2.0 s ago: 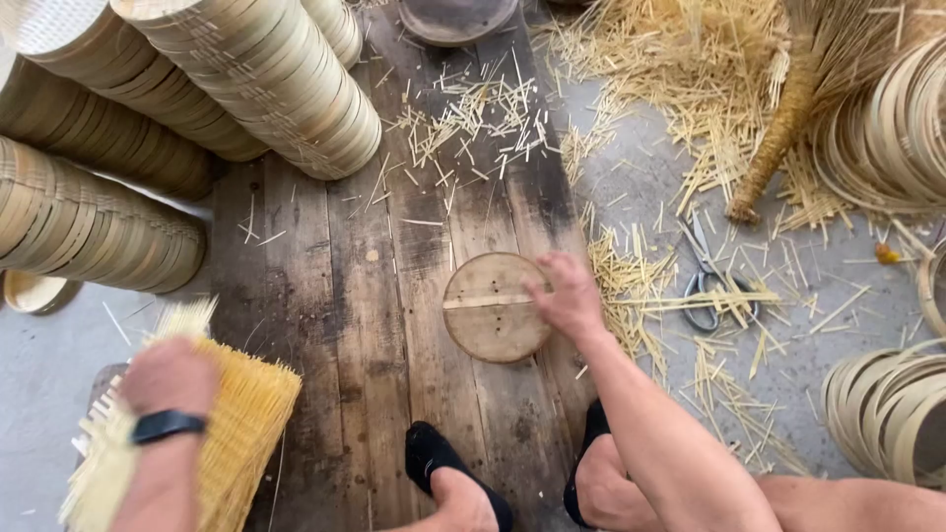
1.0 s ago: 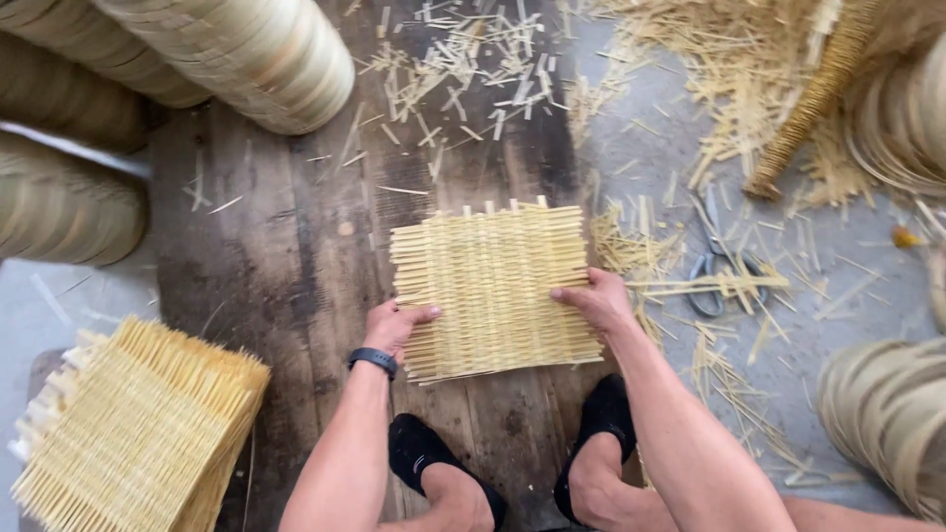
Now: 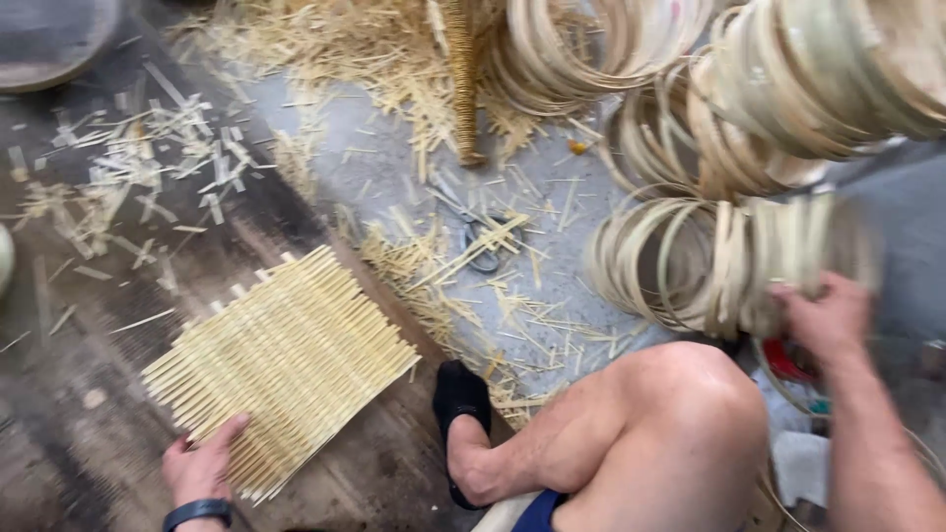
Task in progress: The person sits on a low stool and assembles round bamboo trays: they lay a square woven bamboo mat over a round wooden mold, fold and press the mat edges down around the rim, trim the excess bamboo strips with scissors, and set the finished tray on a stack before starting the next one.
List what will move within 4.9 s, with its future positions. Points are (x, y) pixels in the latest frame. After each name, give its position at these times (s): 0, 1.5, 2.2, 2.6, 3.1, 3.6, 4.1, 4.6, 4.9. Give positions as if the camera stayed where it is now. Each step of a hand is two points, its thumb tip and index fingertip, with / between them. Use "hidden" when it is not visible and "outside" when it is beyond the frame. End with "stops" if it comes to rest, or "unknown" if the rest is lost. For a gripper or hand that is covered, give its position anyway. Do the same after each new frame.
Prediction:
woven bamboo mat: (281, 371) (288, 378) (288, 378) (288, 378) (288, 378) (288, 378) (288, 378) (299, 395) (290, 370)
thin bamboo hoop: hidden hidden (178, 355) (228, 399) (296, 388) (293, 386) (307, 388) (307, 405) (300, 382)
bundle of bamboo hoops: (810, 266) (524, 253) stops
left hand: (234, 421)/(190, 432) (127, 486)/outside (21, 442)/(65, 430) (100, 442)/(132, 457) (227, 428)/(222, 425) (243, 435)/(232, 432) (256, 436)/(247, 433) (249, 437)/(243, 438) (261, 340)/(256, 328)
right hand: (770, 288)/(792, 287) (443, 250)/(443, 246) (214, 201)/(232, 256) (240, 263)/(282, 282) (334, 339)/(330, 321) (332, 334)/(336, 321) (338, 328)/(348, 320) (325, 360)/(331, 322) (303, 472)/(266, 416)

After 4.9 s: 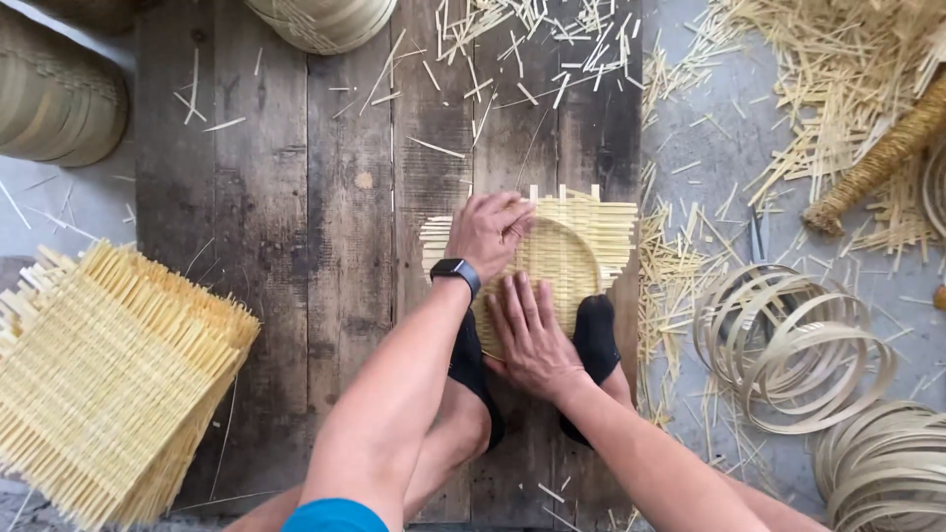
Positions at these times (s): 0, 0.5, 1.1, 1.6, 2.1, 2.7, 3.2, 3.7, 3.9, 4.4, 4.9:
round wooden mold: hidden hidden hidden (531, 254) (552, 255) (554, 262) (572, 268) (570, 274) (571, 274) (569, 289) (576, 279)
woven bamboo mat: (538, 270) (527, 289) (515, 245) (545, 249) (556, 260) (559, 266) (578, 274) (574, 275) (573, 277) (570, 293) (572, 275)
thin bamboo hoop: (537, 287) (527, 289) (515, 245) hidden hidden hidden hidden hidden hidden hidden hidden
gray metal scissors: (757, 248) (757, 248) (757, 248) (757, 248) (757, 248) (757, 248) (744, 296) (638, 270) (657, 274) (645, 264) (642, 257)
left hand: (533, 223)/(530, 205) (528, 205)/(531, 212) (539, 217)/(521, 184) (529, 325)/(535, 308) (556, 291)/(545, 234) (563, 298)/(554, 233) (574, 294)/(583, 232) (567, 302)/(578, 247) (571, 304)/(587, 251) (553, 310)/(592, 273) (606, 312)/(562, 243)
right hand: (485, 356)/(495, 290) (558, 220)/(557, 214) (717, 203)/(737, 225) (725, 344)/(725, 333) (726, 322)/(762, 316) (845, 253)/(854, 241) (723, 333)/(727, 329) (639, 289)/(679, 279) (689, 285)/(700, 286) (655, 276)/(691, 265) (645, 273)/(682, 259)

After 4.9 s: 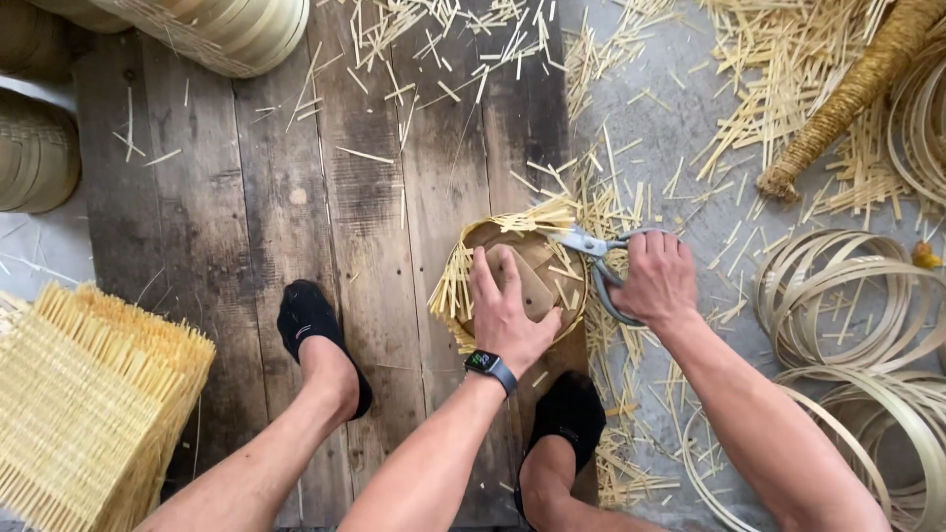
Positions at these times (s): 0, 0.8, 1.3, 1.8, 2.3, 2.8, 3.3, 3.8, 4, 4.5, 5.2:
round wooden mold: (520, 284) (509, 291) (500, 293) (502, 285) (509, 297) (506, 295) (494, 291) (503, 302) (502, 304) (502, 307) (516, 310)
gray metal scissors: (600, 251) (588, 259) (602, 264) (604, 265) (596, 275) (595, 263) (600, 271) (593, 269) (590, 267) (639, 249) (648, 257)
left hand: (555, 315)/(501, 249) (520, 321)/(504, 248) (503, 324)/(492, 253) (545, 327)/(518, 263) (533, 338)/(529, 292) (539, 332)/(532, 277) (512, 331)/(494, 253) (503, 329)/(504, 254) (496, 331)/(518, 260) (522, 318)/(518, 259) (532, 241)/(521, 242)
right hand: (602, 269)/(639, 251) (615, 273)/(634, 252) (632, 276)/(640, 272) (632, 279)/(647, 268) (600, 279)/(632, 251) (623, 269)/(632, 260) (623, 282)/(638, 279) (605, 291)/(637, 270) (619, 279)/(630, 270) (631, 270)/(670, 267) (578, 302)/(581, 300)

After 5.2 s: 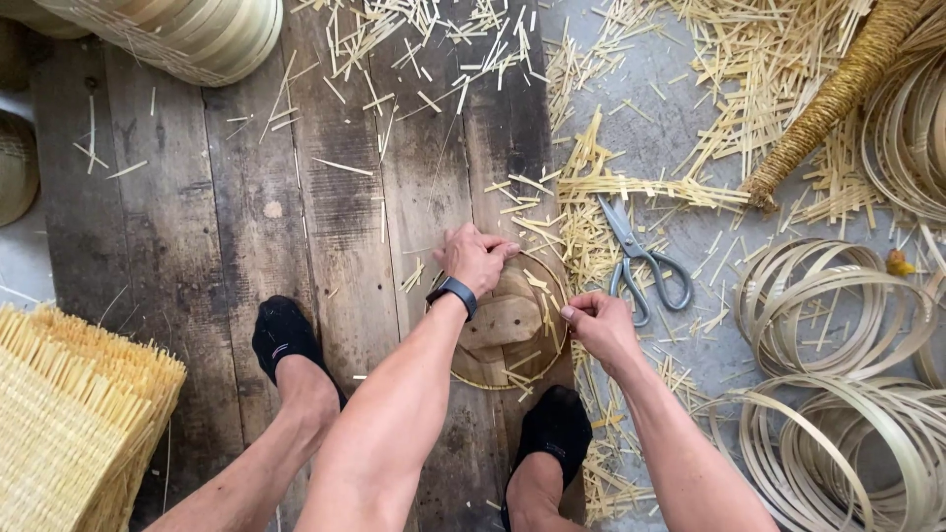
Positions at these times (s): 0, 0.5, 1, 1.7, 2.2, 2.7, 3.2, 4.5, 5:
round wooden mold: (503, 318) (492, 313) (490, 327) (479, 314) (469, 340) (591, 310) (583, 320) (464, 289) (509, 296)
woven bamboo mat: hidden hidden hidden hidden hidden (426, 331) (143, 191) (77, 168) (177, 152)
thin bamboo hoop: (503, 318) (492, 315) (489, 332) (477, 319) (479, 332) (426, 331) (143, 191) (77, 168) (177, 152)
left hand: (519, 248)/(508, 248) (435, 289)/(428, 282) (430, 321)/(425, 312) (431, 347)/(432, 338) (403, 302)/(419, 297) (488, 367)/(472, 321) (228, 251)/(232, 230) (121, 357)/(50, 311) (218, 222)/(225, 204)
right hand: (565, 310)/(568, 307) (558, 327)/(564, 335) (561, 332)/(556, 330) (495, 361)/(536, 285) (471, 362)/(484, 307) (631, 336)/(621, 309) (624, 341)/(622, 310) (511, 317)/(510, 302) (547, 342)/(544, 340)

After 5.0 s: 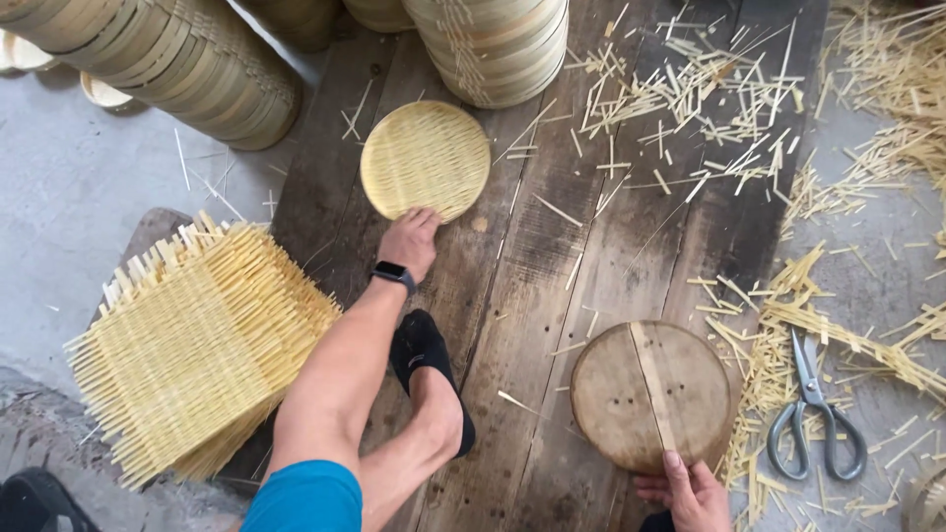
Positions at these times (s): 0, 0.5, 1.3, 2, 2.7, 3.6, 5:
round wooden mold: (650, 396) (651, 381) (624, 372) hidden hidden hidden hidden
woven bamboo mat: (426, 161) (451, 165) stops
woven bamboo mat: (185, 352) (185, 352) (351, 287) (625, 380) (640, 369) stops
thin bamboo hoop: (426, 161) (451, 165) stops
thin bamboo hoop: hidden hidden hidden hidden hidden outside (639, 376)
left hand: (426, 226)/(435, 213) (385, 294)/(354, 233) (348, 346)/(363, 350) (540, 353)/(534, 342) (535, 330)/(498, 297) (751, 354)/(779, 373) (561, 339)/(557, 326)
right hand: (672, 457)/(662, 452) (676, 437)/(662, 441) (704, 424)/(709, 413) (693, 416)/(707, 401) outside outside (723, 397)/(733, 368)

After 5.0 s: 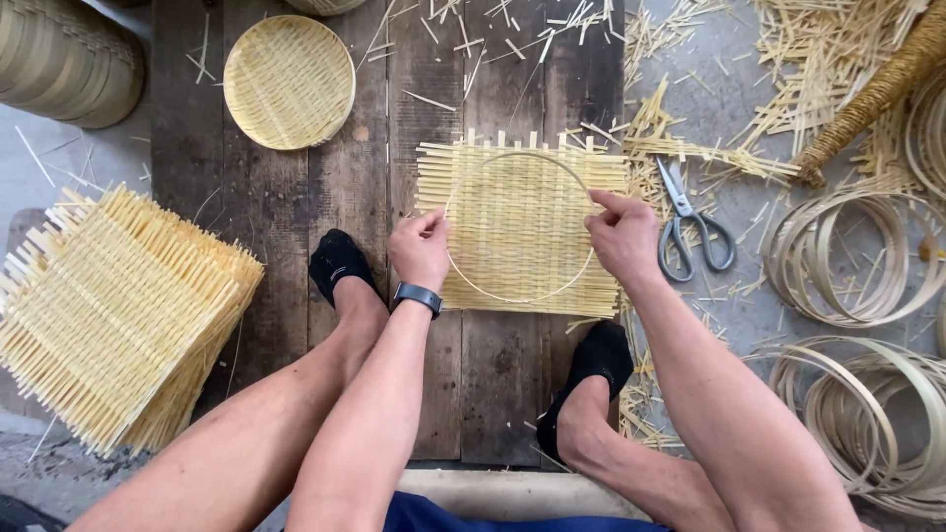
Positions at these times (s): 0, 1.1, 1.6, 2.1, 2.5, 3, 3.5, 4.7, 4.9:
round wooden mold: hidden hidden hidden hidden hidden hidden (562, 182) (537, 239) (534, 241)
woven bamboo mat: (519, 226) (519, 226) (518, 229) (532, 210) (528, 217) (528, 239) (574, 195) (540, 241) (540, 239)
thin bamboo hoop: (519, 228) (523, 238) (516, 246) (529, 226) (527, 231) (528, 239) (558, 195) hidden hidden
gray metal scissors: (687, 220) (687, 220) (687, 220) (687, 220) (687, 220) (687, 220) (687, 220) (614, 235) (621, 244)
left hand: (443, 218)/(436, 207) (455, 234)/(449, 232) (475, 199)/(467, 188) (521, 161)/(517, 160) (513, 165)/(519, 165) (521, 159)/(513, 179) (559, 223)/(560, 204) (550, 262)/(536, 192) (542, 266)/(536, 195)
right hand: (589, 220)/(592, 193) (589, 230)/(599, 221) (543, 246)/(574, 195) (489, 296)/(491, 234) (522, 258)/(511, 215) (558, 163)/(550, 177) (753, 249)/(750, 254) (614, 263)/(644, 245) (644, 259)/(655, 251)

